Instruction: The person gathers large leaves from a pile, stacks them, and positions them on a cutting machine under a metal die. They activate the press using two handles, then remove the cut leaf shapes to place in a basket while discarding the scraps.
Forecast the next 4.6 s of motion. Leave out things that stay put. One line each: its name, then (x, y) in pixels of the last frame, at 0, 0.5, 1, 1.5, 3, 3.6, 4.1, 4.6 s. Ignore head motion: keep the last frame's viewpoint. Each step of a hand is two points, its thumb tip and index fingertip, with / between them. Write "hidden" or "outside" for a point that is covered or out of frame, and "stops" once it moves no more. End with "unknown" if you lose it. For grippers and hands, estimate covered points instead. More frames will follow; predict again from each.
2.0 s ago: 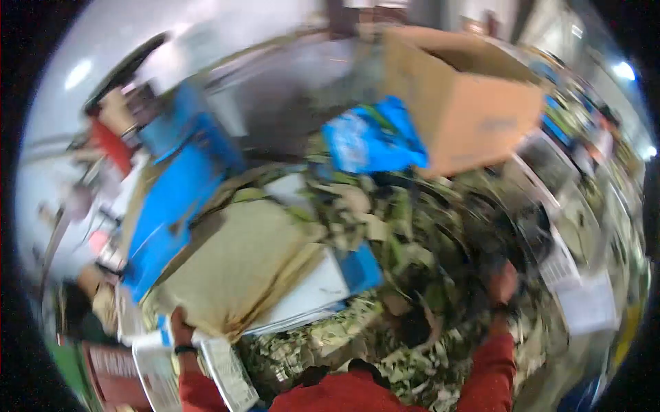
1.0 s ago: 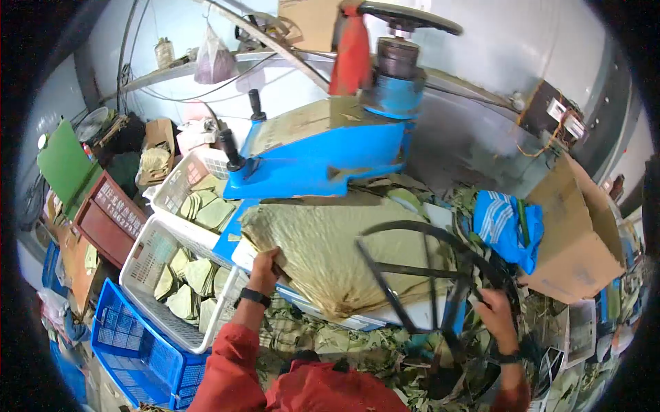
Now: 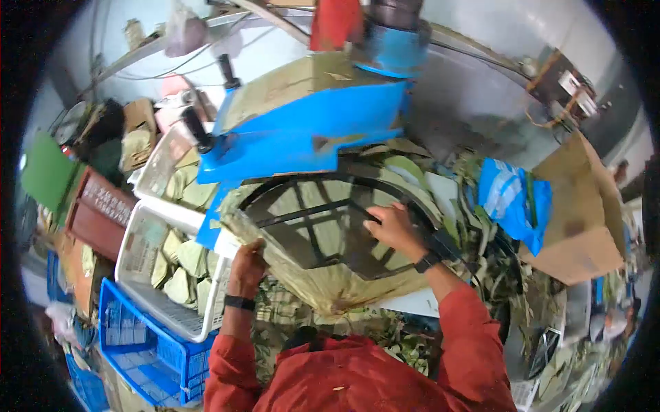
large fan-shaped metal die: (335, 225) (334, 220) (338, 223) (344, 222) hidden (398, 223) stops
blue press swing arm: (304, 118) (304, 118) (304, 118) (304, 118) (344, 178) (361, 185) (356, 188) (307, 165)
stack of large leaves: (330, 257) (322, 253) (331, 256) (213, 196) stops
left hand: (260, 241)/(265, 240) (257, 233)/(263, 232) (341, 294)/(310, 269) (281, 290)/(265, 261) (217, 198)/(234, 166) (251, 232)/(255, 186) (233, 238)/(232, 209) (287, 279)/(317, 285)
right hand: (368, 224)/(370, 213) (367, 225)/(368, 211) (368, 223)/(369, 211) (366, 228)/(368, 211) (412, 272)/(403, 242) (439, 268)/(435, 237) (433, 269)/(421, 251) (315, 290)/(320, 250)

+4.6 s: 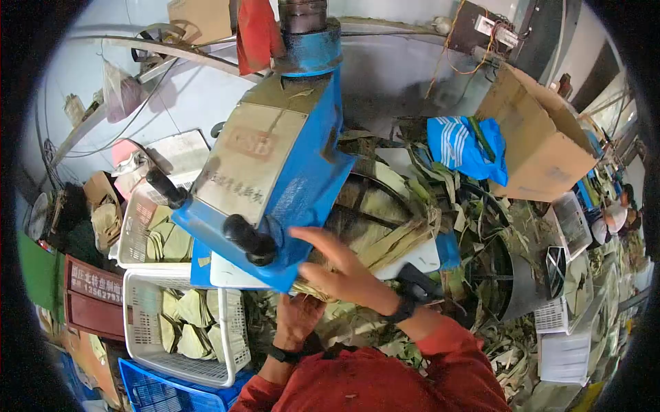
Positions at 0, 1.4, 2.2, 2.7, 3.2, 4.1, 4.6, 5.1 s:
large fan-shaped metal die: (361, 202) (361, 202) (361, 202) (361, 202) (324, 228) (516, 264) (518, 273) (525, 270)
blue press swing arm: (268, 175) hidden (257, 128) stops
stack of large leaves: (376, 232) hidden (542, 350) hidden hidden hidden hidden hidden

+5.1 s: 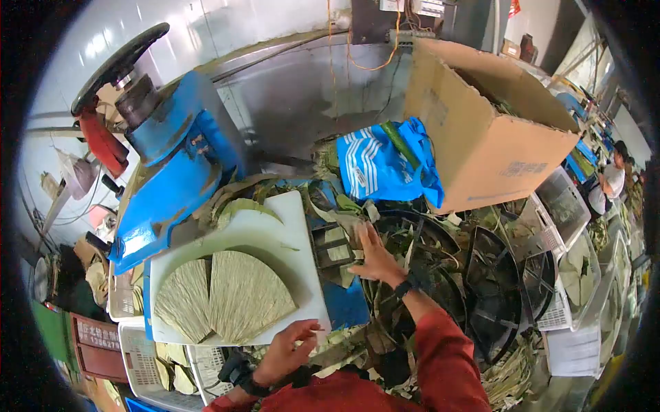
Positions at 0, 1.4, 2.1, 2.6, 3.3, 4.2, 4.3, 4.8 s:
black wedge-shaped metal die: (415, 235) (415, 235) (415, 235) (415, 235) (416, 246) (415, 294) (422, 284) (406, 270)
black wedge-shaped metal die: (431, 288) (431, 288) (431, 288) (431, 288) (431, 288) (468, 365) (473, 378) (443, 408)
handful of leaf scraps: (356, 221) (380, 317) (401, 295) (422, 304) (562, 372) hidden hidden hidden
left hand: (315, 339)/(316, 324) (360, 240)/(358, 232) (393, 284)/(398, 286) (421, 259)/(424, 249) (422, 257)/(417, 235) (420, 299)/(432, 283) (432, 282)/(444, 267) (413, 279)/(412, 269)
right hand: (349, 267)/(361, 225) (380, 331)/(375, 325) (408, 295)/(397, 285) (420, 306)/(409, 296) (494, 381)/(492, 378) (446, 392)/(448, 388) (449, 404)/(451, 399) outside/(415, 409)

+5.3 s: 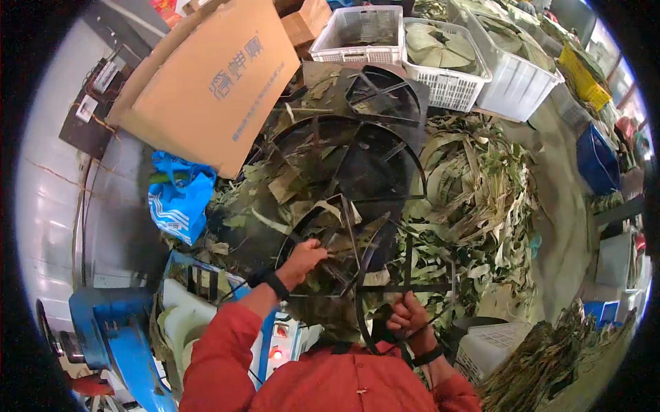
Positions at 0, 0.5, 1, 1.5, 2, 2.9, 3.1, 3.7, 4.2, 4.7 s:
fan-shaped cut leaf stack: (193, 368) (193, 368) (193, 368) (193, 368) (193, 368) (193, 368) (193, 368) (193, 368) (224, 359) (188, 392)
black wedge-shaped metal die: (322, 247) (390, 258) (537, 144) (414, 171) (272, 235) (246, 234) (233, 232) stops
black wedge-shaped metal die: (405, 288) (435, 300) (556, 229) (480, 267) (402, 241) (313, 241) (308, 239) (292, 262) stops
left hand: (329, 250)/(327, 247) (394, 274)/(397, 272) (533, 157)/(533, 156) (417, 183)/(418, 179) (275, 237)/(273, 234) (237, 224)/(229, 213) (253, 281)/(248, 267) outside/(194, 408) (205, 363)/(182, 344) outside/(168, 402)
right hand: (413, 291)/(402, 300) (427, 296)/(424, 306) (556, 233)/(548, 232) (487, 269)/(482, 271) (412, 265)/(412, 268) (313, 259)/(320, 253) (311, 252)/(312, 242) (216, 388)/(216, 383) (252, 403)/(255, 389) outside/(214, 410)

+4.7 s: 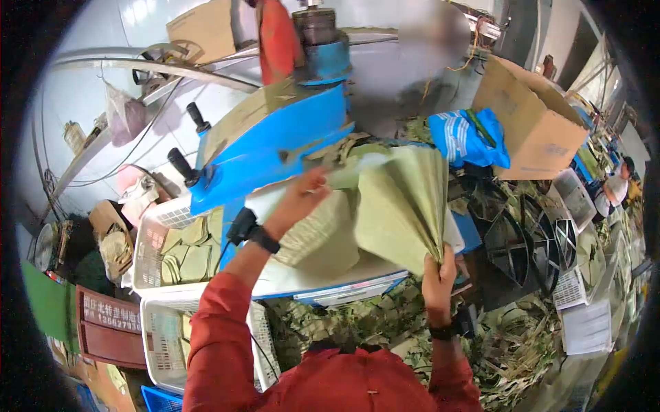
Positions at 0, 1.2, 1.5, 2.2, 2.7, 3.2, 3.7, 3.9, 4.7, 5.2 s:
fan-shaped cut leaf stack: (404, 206) (381, 239) (383, 215) (396, 215) (216, 336) (174, 364) (216, 356) (225, 363) hidden hidden
fan-shaped cut leaf stack: (318, 237) (367, 246) (377, 221) (398, 223) (236, 330) (182, 364) (220, 356) (228, 363) hidden hidden
left hand: (328, 193)/(325, 175) (333, 241)/(331, 212) (373, 225)/(385, 161) (385, 228)/(374, 208) (221, 331)/(206, 317) (174, 397)/(180, 383) (242, 404)/(247, 399) (249, 400)/(256, 395) outside unknown
right hand: (425, 262)/(429, 243) (403, 259)/(414, 241) (403, 227)/(397, 204) (404, 216)/(404, 191) (229, 326)/(217, 309) (170, 338)/(171, 332) (205, 338)/(209, 330) (209, 348)/(211, 340) outside unknown

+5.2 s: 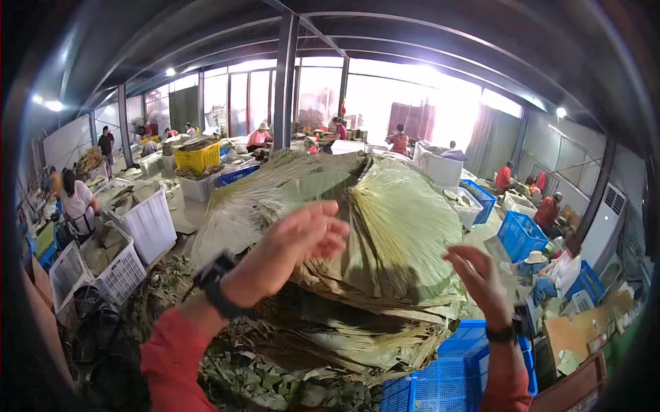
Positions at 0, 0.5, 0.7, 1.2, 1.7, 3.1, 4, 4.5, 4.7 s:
bunch of folded large leaves: (397, 227) (401, 226) (401, 225) (401, 223) (404, 220) (129, 206) (503, 250) (512, 381) outside
left hand: (323, 221)/(336, 210) (342, 192)/(341, 206) (352, 189)/(337, 195) (367, 194)/(331, 192) (370, 195)/(371, 199) (120, 266)/(91, 243) outside/(538, 354) (514, 366)/(518, 380) (498, 398)/(497, 410)
right hand: (453, 258)/(449, 254) (386, 214)/(393, 210) (389, 212)/(389, 219) (393, 222)/(393, 221) (401, 219)/(398, 213) (138, 299)/(152, 246) (404, 335)/(409, 319) outside/(508, 397) outside

